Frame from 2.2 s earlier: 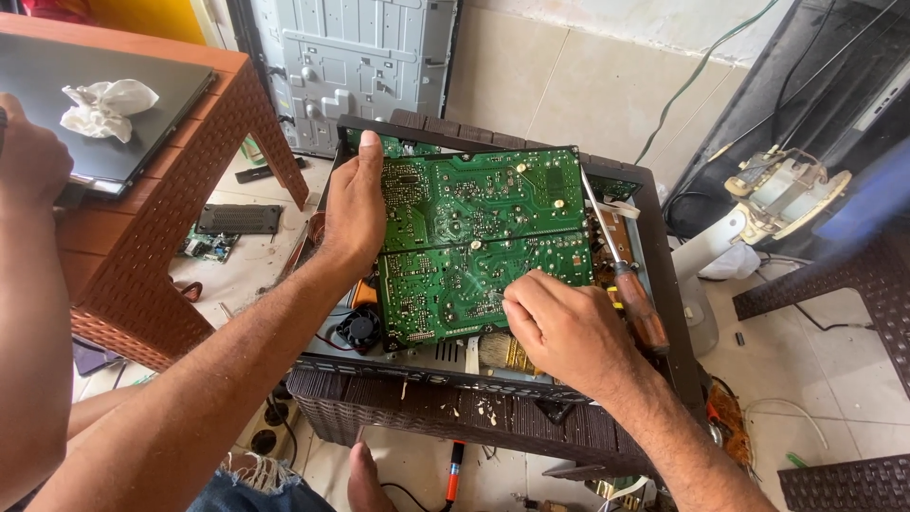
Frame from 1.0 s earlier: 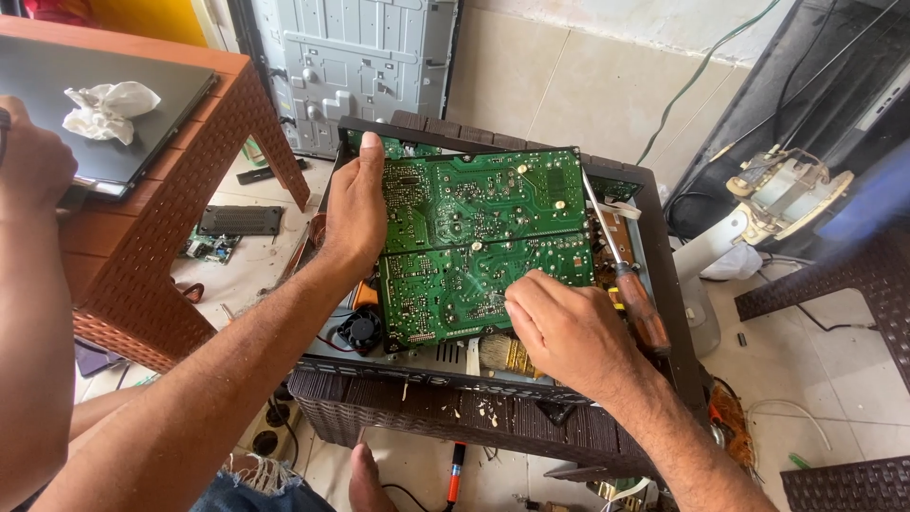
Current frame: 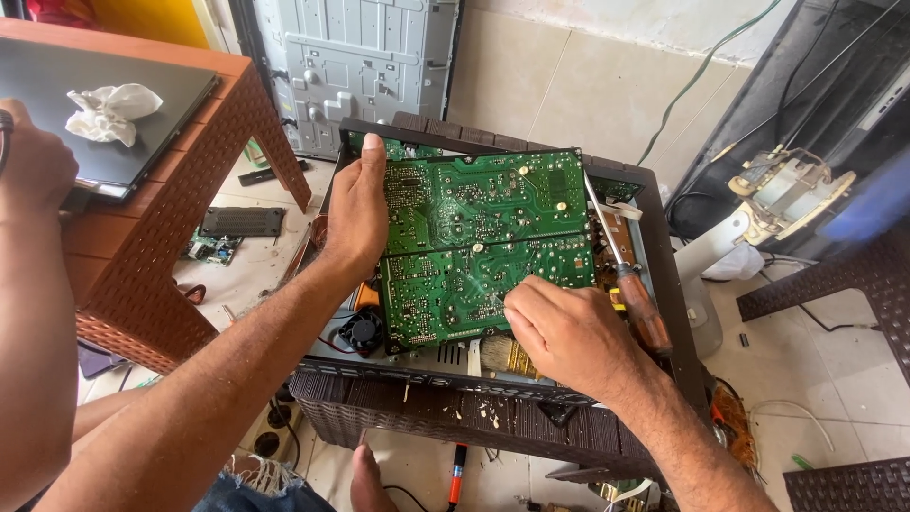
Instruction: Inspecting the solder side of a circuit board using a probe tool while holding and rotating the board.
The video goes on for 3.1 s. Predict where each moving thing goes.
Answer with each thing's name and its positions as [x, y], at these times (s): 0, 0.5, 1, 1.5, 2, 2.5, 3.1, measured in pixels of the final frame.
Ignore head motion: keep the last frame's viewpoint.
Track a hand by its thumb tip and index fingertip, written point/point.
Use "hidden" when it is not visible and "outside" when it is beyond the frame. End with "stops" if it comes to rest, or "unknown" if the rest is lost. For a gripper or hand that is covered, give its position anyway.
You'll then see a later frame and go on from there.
left hand: [371, 144]/[394, 188] [380, 146]/[396, 192] [417, 205]/[382, 228] [419, 204]/[380, 227] [414, 204]/[377, 226] stops

